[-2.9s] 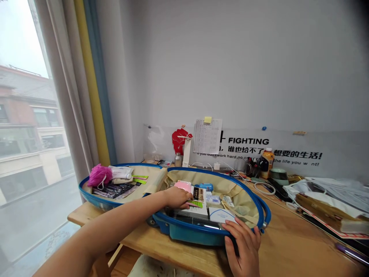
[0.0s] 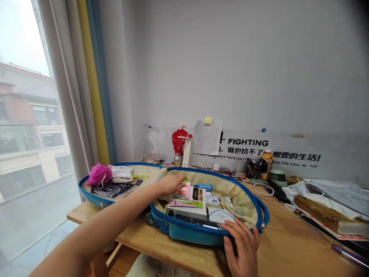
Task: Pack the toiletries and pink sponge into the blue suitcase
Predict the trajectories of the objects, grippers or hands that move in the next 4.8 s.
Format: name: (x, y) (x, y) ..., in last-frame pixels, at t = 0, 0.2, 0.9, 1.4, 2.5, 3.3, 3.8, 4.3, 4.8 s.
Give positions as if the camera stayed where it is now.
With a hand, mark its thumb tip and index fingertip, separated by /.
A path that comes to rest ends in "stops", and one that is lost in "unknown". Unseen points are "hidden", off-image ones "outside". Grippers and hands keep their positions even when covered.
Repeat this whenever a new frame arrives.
slim pink and green packet: (182, 183) (190, 192) (185, 200) (187, 203) stops
slim pink and green packet: (140, 177) (140, 177) (140, 177) (140, 177) (141, 179) (194, 189) (185, 198) stops
left hand: (181, 181)/(182, 177) (193, 198)/(195, 192) (190, 201)/(187, 198) (189, 184)/(190, 184) (150, 177)/(148, 174) (200, 184)/(203, 184) (193, 191)/(190, 189) (193, 194)/(190, 191) (137, 175)/(135, 170)

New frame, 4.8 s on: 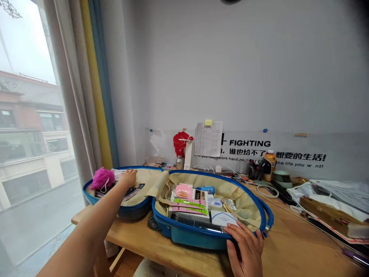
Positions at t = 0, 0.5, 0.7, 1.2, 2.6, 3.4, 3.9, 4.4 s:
small white tube: hidden (130, 176) (145, 177) (188, 179) (184, 187) stops
long beige toiletry tube: (124, 184) (124, 184) (124, 184) (124, 184) (124, 184) (128, 184) (163, 164) (215, 202)
left hand: (139, 179)/(137, 173) (136, 183)/(135, 179) (138, 173)/(136, 169) (184, 176)/(182, 174) (149, 175)/(147, 170) (128, 187)/(124, 183) (161, 170)/(161, 165) (214, 203)/(206, 198)

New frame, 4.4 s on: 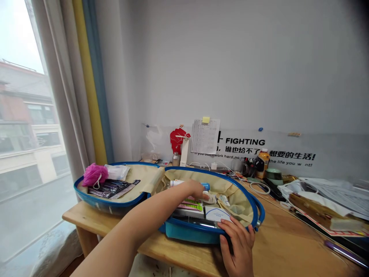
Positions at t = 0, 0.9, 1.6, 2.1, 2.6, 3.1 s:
pink mesh bath sponge: (95, 175) (95, 175) (95, 171) (98, 173) (196, 170) (220, 186)
long beige toiletry tube: (210, 198) (218, 201) stops
left hand: (208, 199)/(201, 195) (211, 192)/(213, 188) (113, 171)/(110, 170) (100, 172)/(102, 172) (187, 165)/(190, 165) (213, 186)/(217, 183)

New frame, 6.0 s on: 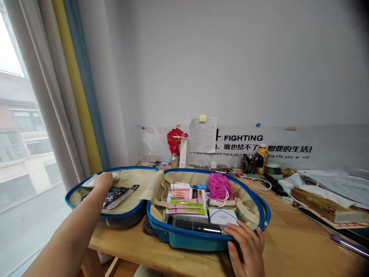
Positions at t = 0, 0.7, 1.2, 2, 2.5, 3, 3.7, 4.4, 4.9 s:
blue suitcase: (168, 205) (168, 205) (168, 205) (168, 205) (168, 205) (168, 205) (168, 205) (169, 207) (185, 210)
dark toothbrush multipack: (116, 196) (116, 196) (116, 196) (116, 196) (108, 196) (135, 197) (180, 199) (177, 199) (177, 199)
white soft packet: (99, 180) (201, 182) (218, 214) (229, 221) stops
left hand: (119, 174)/(116, 171) (181, 172)/(184, 170) (196, 201)/(203, 205) (163, 168)/(167, 165) (129, 191)/(125, 188) unknown
right hand: (231, 241)/(225, 231) (230, 241)/(224, 229) (231, 241)/(224, 230) (230, 241)/(224, 231) (230, 241)/(224, 231) (230, 241)/(224, 231) (230, 241)/(224, 231) (223, 242)/(227, 234) unknown

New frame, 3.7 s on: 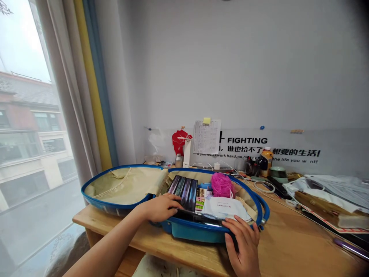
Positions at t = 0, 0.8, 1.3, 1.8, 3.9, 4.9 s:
blue suitcase: (173, 202) (173, 200) (187, 204) (218, 204) (208, 200) (208, 200)
dark toothbrush multipack: (183, 194) (180, 195) (180, 195) (180, 195) (230, 183) (156, 181)
left hand: (175, 209)/(185, 209) (163, 212)/(164, 200) (195, 225)/(195, 206) (249, 250)/(241, 213) (142, 209)/(149, 203) (142, 209)/(149, 202)

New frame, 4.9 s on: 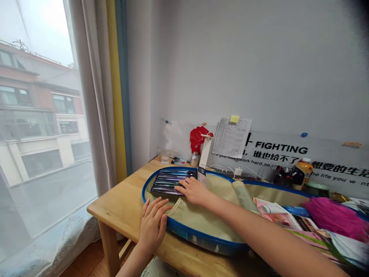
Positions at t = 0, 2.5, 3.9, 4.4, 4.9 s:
pink mesh bath sponge: (337, 218) (337, 218) (337, 218) (330, 218) (259, 200)
dark toothbrush multipack: (178, 182) (185, 186) stops
white soft packet: (352, 248) hidden (164, 199) stops
left hand: (164, 213)/(171, 205) (164, 214)/(172, 204) (165, 214)/(170, 198) stops

